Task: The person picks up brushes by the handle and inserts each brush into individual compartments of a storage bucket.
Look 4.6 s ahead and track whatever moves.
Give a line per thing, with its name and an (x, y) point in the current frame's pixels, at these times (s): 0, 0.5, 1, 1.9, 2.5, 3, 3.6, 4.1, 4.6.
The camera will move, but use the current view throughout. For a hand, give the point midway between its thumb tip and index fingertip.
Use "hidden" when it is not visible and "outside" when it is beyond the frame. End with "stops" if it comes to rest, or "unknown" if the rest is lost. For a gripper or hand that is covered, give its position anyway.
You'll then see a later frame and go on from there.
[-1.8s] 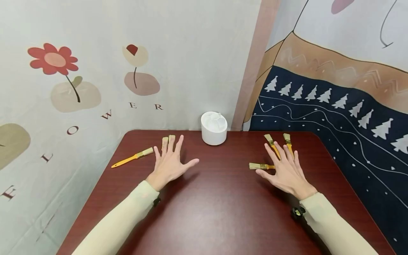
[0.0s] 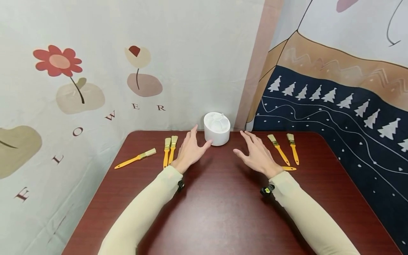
white round storage bucket with compartments: (217, 130) (217, 130) (218, 128) (218, 129) (220, 132) (221, 137) (222, 141) (223, 145) (223, 150)
left hand: (199, 133) (204, 127) (207, 124) (208, 126) (208, 130) (209, 134) (210, 139) (211, 144) (212, 149)
right hand: (232, 141) (228, 138) (224, 133) (222, 135) (224, 139) (225, 142) (226, 147) (227, 152) (229, 157)

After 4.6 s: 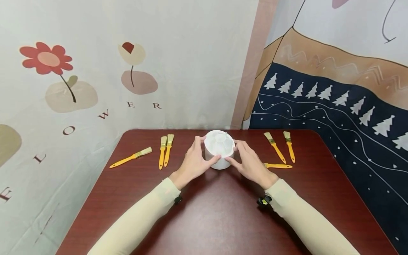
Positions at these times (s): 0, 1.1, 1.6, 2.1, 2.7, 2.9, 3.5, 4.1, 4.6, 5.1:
white round storage bucket with compartments: (219, 149) (222, 158) stops
yellow-handled paint brush: (272, 166) (272, 166) (272, 166) (272, 166) (272, 166) (272, 166) (268, 167) (267, 167) (264, 167) (260, 162)
left hand: (208, 148) (209, 159) (210, 158) stops
right hand: (225, 156) (228, 167) (229, 168) (236, 163) (254, 162) (258, 164) (262, 167) (260, 167) (259, 167) (254, 163)

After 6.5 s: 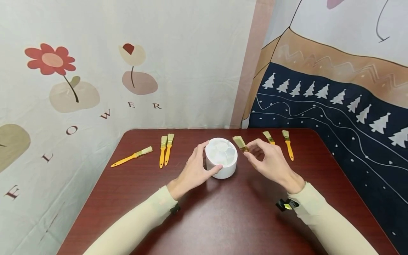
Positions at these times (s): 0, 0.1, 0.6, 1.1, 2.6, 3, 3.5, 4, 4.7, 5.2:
yellow-handled paint brush: (245, 150) (244, 150) (240, 149) (233, 147) (219, 159) (218, 161) (218, 161) (215, 160) (212, 157) (211, 157)
right hand: (240, 152) (240, 152) (234, 149) (228, 147) (216, 159) (214, 163) (216, 163) (224, 155) (239, 150) (253, 143)

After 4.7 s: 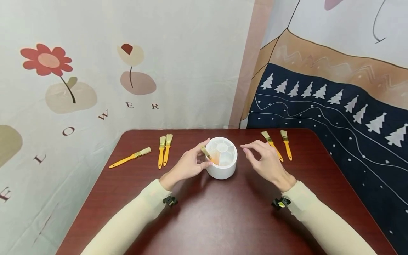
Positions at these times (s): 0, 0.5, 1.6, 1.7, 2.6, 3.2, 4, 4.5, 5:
yellow-handled paint brush: (211, 157) (211, 157) (209, 151) (208, 151) (208, 150) stops
yellow-handled paint brush: (272, 144) (272, 144) (272, 144) (272, 144) (269, 143) (268, 142) (265, 144) (263, 144) (259, 142)
right hand: (238, 150) (252, 143) (265, 141) (265, 141) (264, 139) (263, 140) (261, 143) (259, 144) (257, 143)

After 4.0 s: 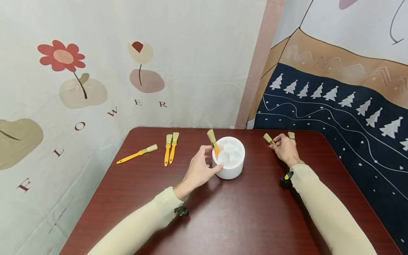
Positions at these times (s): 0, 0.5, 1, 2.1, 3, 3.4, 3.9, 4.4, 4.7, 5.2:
yellow-handled paint brush: (273, 144) (271, 144) (268, 142) (261, 144) (251, 144) (245, 145) (243, 145) (240, 148) (236, 148) (231, 147)
right hand: (267, 144) (266, 145) (264, 144) (256, 145) (244, 147) (239, 147) (237, 147) (234, 148) (231, 149) (228, 149)

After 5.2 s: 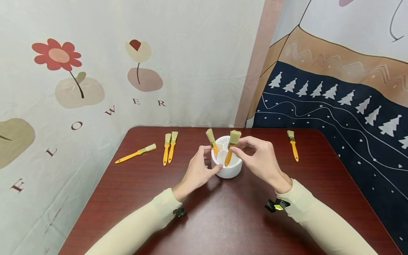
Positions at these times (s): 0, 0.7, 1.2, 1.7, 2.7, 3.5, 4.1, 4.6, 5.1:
yellow-handled paint brush: (231, 148) (228, 153) (226, 157) (224, 159) (221, 161) (218, 159) (216, 157) (214, 154) (213, 153)
right hand: (227, 149) (225, 153) (222, 156) (220, 158) (215, 163) (226, 158) (243, 152) (259, 148) (270, 144)

